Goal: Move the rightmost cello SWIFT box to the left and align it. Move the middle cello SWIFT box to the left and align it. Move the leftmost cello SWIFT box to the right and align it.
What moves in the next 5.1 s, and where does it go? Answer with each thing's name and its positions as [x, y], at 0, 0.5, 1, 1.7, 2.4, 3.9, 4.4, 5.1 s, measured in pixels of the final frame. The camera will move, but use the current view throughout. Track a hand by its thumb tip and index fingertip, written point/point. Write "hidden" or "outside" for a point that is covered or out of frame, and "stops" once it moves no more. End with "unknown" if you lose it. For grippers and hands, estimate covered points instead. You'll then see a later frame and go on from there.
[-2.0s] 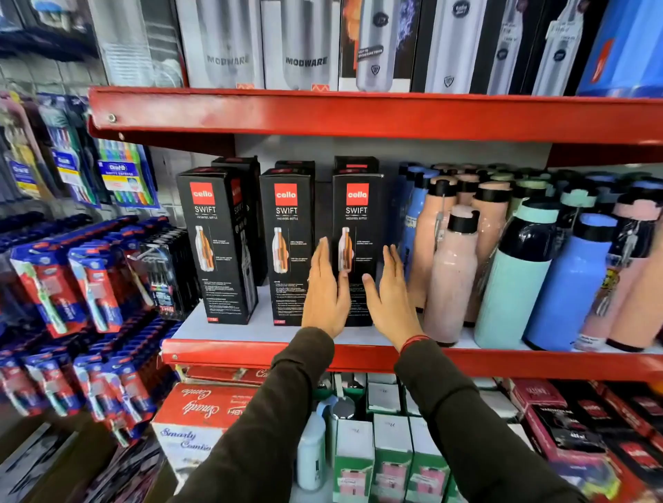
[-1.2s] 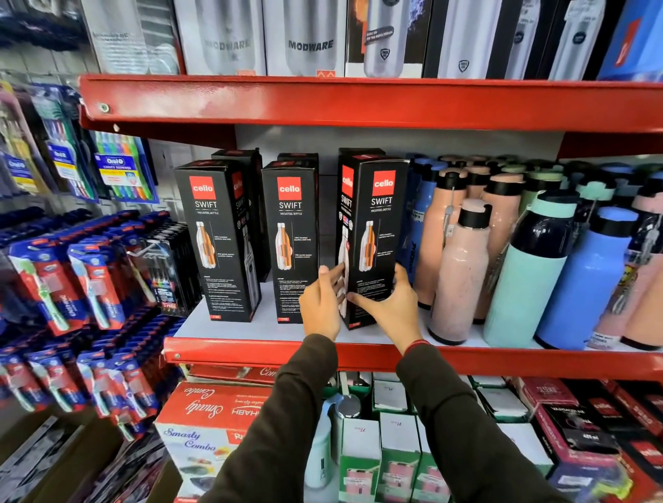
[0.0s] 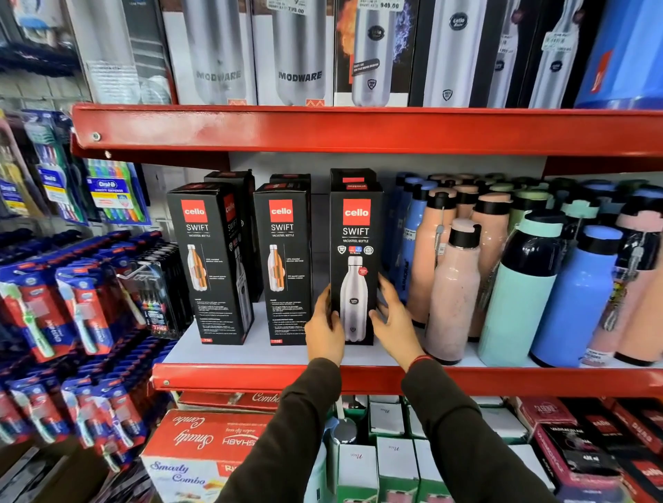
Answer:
left hand: [333, 317]/[329, 288] [335, 316]/[331, 288] [297, 304]/[289, 276] [242, 287]/[263, 283] [257, 293]/[259, 276] [224, 293]/[213, 268] [177, 290]/[198, 278] [164, 290]/[173, 277]
right hand: [376, 315]/[375, 272] [375, 316]/[378, 304] [342, 311]/[349, 297] [280, 313]/[305, 285] [272, 309]/[308, 270] [272, 295]/[271, 277] [219, 316]/[227, 283] [182, 315]/[225, 275]

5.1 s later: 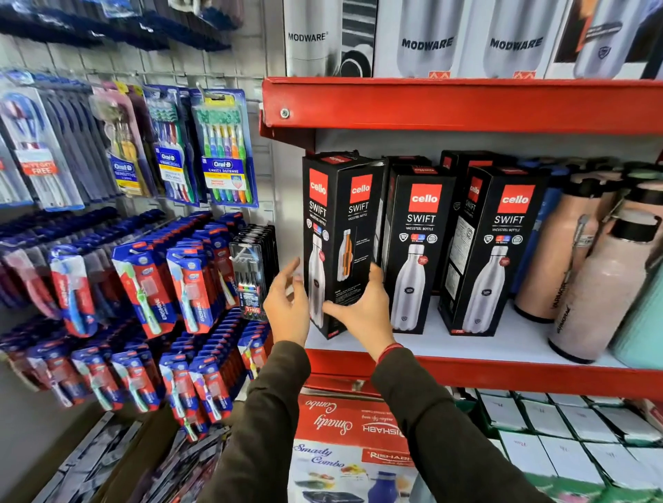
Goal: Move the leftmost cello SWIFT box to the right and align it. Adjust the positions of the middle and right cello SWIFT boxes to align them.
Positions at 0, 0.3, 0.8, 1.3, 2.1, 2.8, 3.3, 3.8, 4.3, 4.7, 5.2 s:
black cello SWIFT bottle box: [415, 250] [415, 250] [415, 250] [415, 250] [415, 250] [415, 250] [413, 248] [420, 262] stops
black cello SWIFT bottle box: [341, 244] [329, 248] [333, 248] [336, 247] [333, 260] stops
left hand: [299, 276]/[303, 262] [302, 284]/[302, 267] [312, 286]/[312, 265] [318, 283]/[314, 266] [291, 295]/[304, 288] [358, 289]/[355, 264] [391, 278]/[386, 274] [385, 295]/[389, 284] [392, 301]/[385, 290] [487, 309]/[477, 277] [471, 286]/[456, 283]
right hand: [322, 302]/[357, 262] [328, 306]/[358, 256] [350, 295]/[357, 259] [351, 292]/[358, 267] [358, 306]/[358, 290] [435, 289]/[443, 269] [434, 286]/[432, 275] [447, 308]/[442, 293] [451, 314]/[445, 296] [519, 297]/[526, 281] [516, 292]/[507, 284]

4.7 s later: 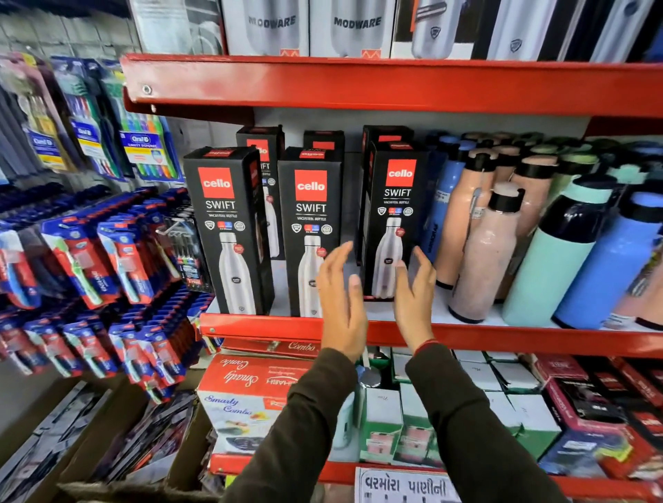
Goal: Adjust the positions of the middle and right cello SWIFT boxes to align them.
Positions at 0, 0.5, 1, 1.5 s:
black cello SWIFT bottle box: [393, 222] [392, 222] [396, 237] [399, 240]
left hand: [353, 273]/[349, 245] [367, 255]/[363, 253] [363, 269]/[365, 264] [367, 282]/[367, 273]
right hand: [400, 263]/[415, 249] [411, 260]/[409, 253] [417, 278]/[415, 271] [420, 288]/[415, 279]

